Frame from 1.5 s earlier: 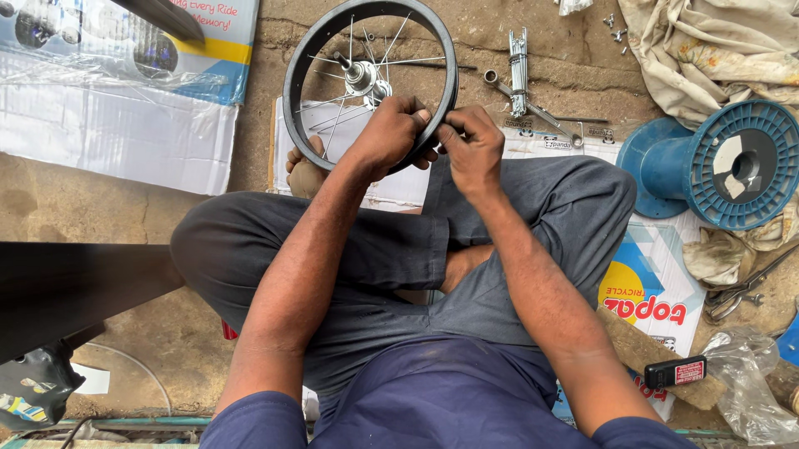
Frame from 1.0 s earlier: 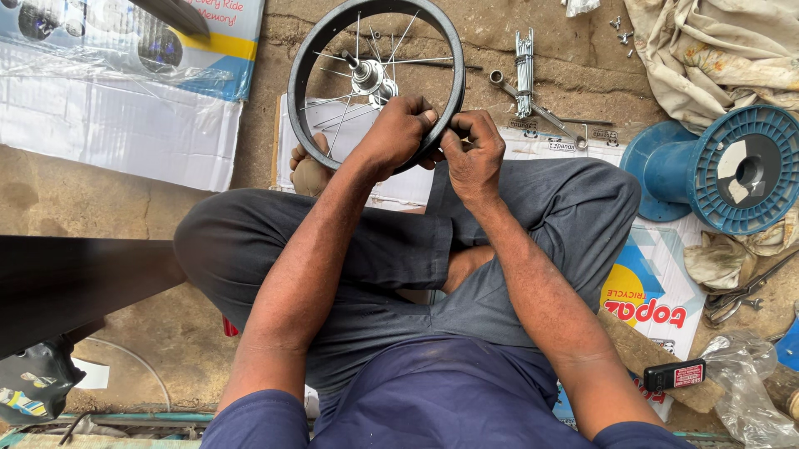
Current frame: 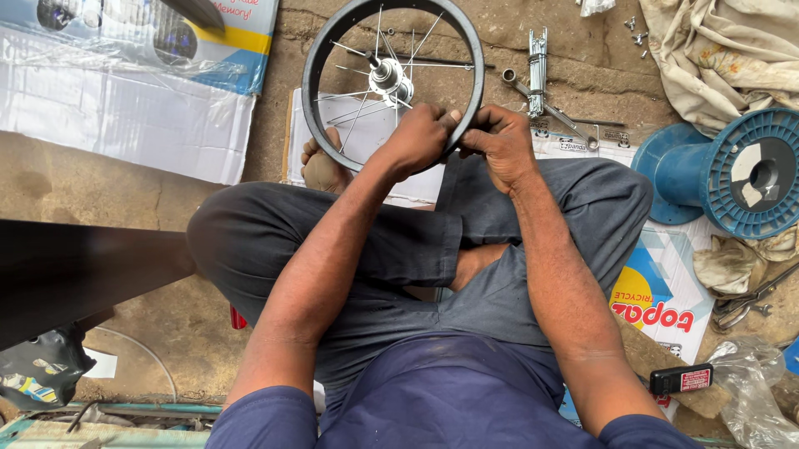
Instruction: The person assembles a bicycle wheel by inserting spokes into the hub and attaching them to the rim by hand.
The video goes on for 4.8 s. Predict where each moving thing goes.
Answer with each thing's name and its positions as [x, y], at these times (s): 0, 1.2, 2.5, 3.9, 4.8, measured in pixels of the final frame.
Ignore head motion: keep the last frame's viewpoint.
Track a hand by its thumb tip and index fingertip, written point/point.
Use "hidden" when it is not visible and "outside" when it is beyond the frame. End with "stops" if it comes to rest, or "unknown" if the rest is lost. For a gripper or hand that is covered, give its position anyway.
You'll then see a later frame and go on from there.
left hand: [457, 113]/[451, 138] [449, 117]/[442, 124] [455, 111]/[452, 123] [453, 111]/[450, 116] [457, 116]/[456, 126]

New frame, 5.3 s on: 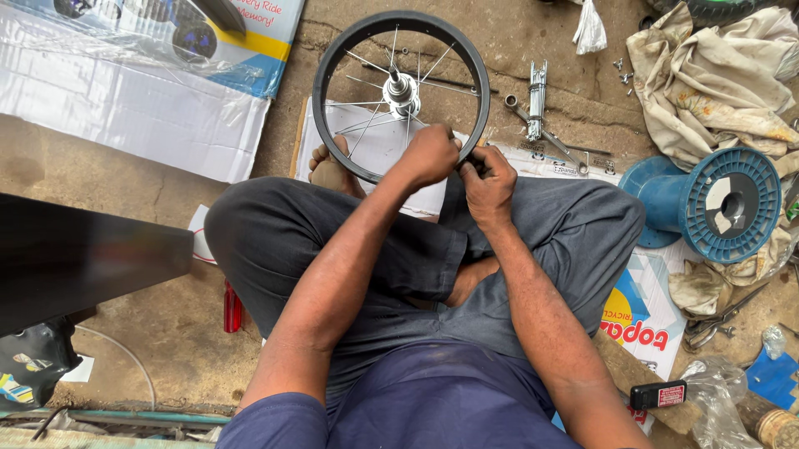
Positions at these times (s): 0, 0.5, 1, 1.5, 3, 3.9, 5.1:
left hand: [463, 139]/[451, 143] [467, 136]/[452, 146] [462, 140]/[450, 146] [440, 137]/[442, 128] [448, 129]/[448, 144] stops
right hand: [461, 161]/[465, 156] [465, 161]/[466, 155] [465, 162]/[466, 153] [458, 163]/[463, 154] [457, 153]/[463, 151] [460, 164]/[463, 160] [614, 60]/[618, 64]

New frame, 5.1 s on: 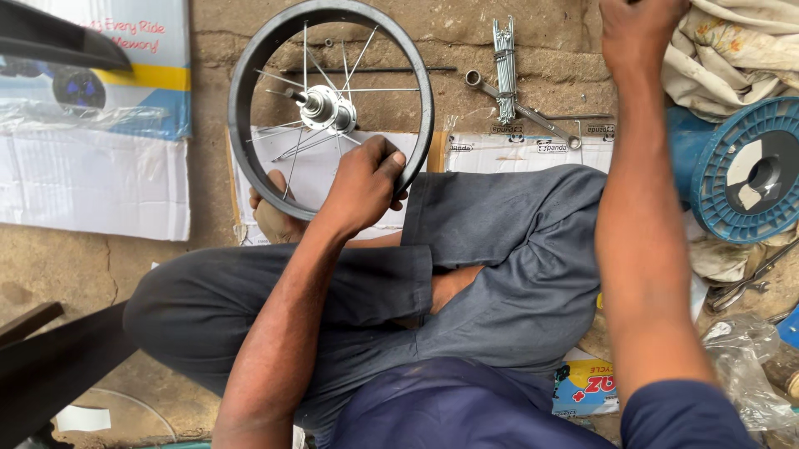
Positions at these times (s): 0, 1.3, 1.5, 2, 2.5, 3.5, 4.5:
right hand: [610, 3]/[616, 7] [346, 224]/[355, 215] [344, 224]/[358, 222] [420, 204]/[422, 195] [412, 172]/[426, 147] [413, 168]/[425, 153] [417, 171]/[417, 163]

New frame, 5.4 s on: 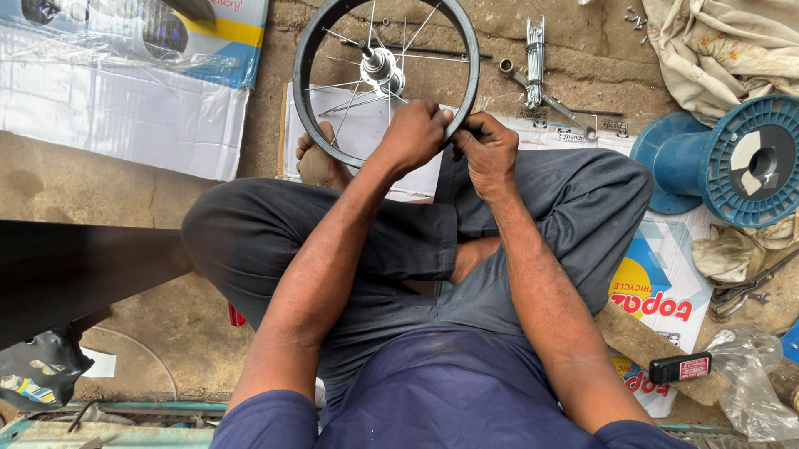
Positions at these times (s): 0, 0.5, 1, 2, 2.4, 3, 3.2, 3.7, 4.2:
small black-rimmed spoked bicycle wheel: [386, 77] [384, 74] [382, 76] [383, 72] [384, 74] [382, 72] [385, 74] [380, 68] [389, 43]
left hand: [448, 111]/[436, 132] [450, 114]/[447, 128] [451, 107]/[433, 128] [437, 99]/[436, 117] [445, 126]/[441, 134] [441, 103]/[438, 119] [440, 110]/[441, 116] [463, 125]/[435, 126] [463, 117]/[443, 103]
right hand: [452, 130]/[452, 127] [449, 134]/[451, 129] [448, 138]/[450, 130] [450, 141]/[455, 138] [447, 143]/[454, 140] [450, 144]/[453, 140] [450, 142]/[454, 137] [429, 141]/[418, 134] [354, 94]/[343, 75]

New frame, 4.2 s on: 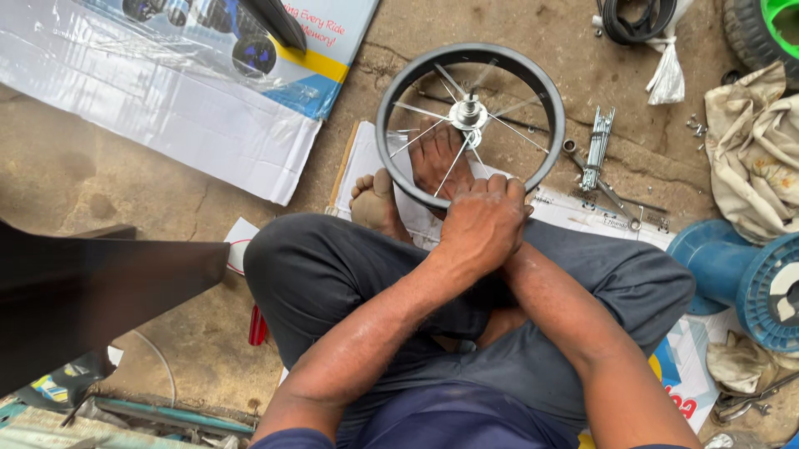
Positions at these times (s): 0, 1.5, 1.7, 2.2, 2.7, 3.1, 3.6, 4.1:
small black-rimmed spoked bicycle wheel: [469, 126] [485, 174] [485, 171] [483, 159] [488, 168] [487, 169] [483, 167] [483, 177]
left hand: [531, 212]/[513, 194] [487, 197]/[479, 185] [478, 198]/[467, 192] [488, 205]/[474, 221] [496, 213]/[482, 224] [492, 198]/[491, 204] [492, 207]/[490, 195] [463, 228]/[453, 228]
right hand: [420, 160]/[413, 140] [547, 106]/[523, 108] [546, 99]/[517, 101] [551, 97]/[543, 89] [498, 188]/[495, 188] [510, 193]/[503, 189] [508, 212]/[510, 197] [497, 233]/[497, 226]

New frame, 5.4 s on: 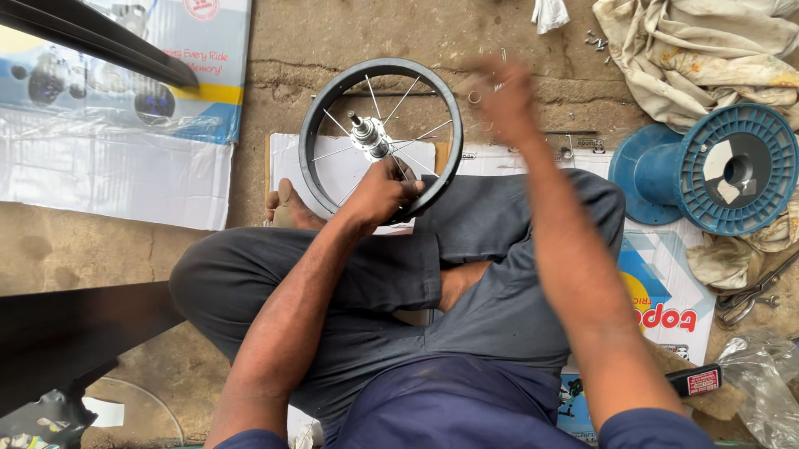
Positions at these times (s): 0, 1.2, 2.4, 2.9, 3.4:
left hand: [423, 184]/[412, 186] [428, 173]/[422, 172] [423, 170]/[418, 177] [413, 171]/[400, 173] [417, 178]/[412, 181]
right hand: [473, 85]/[468, 68] [520, 132]/[522, 121] [430, 200]/[437, 198] [426, 202]/[434, 195] [422, 199]/[430, 190]

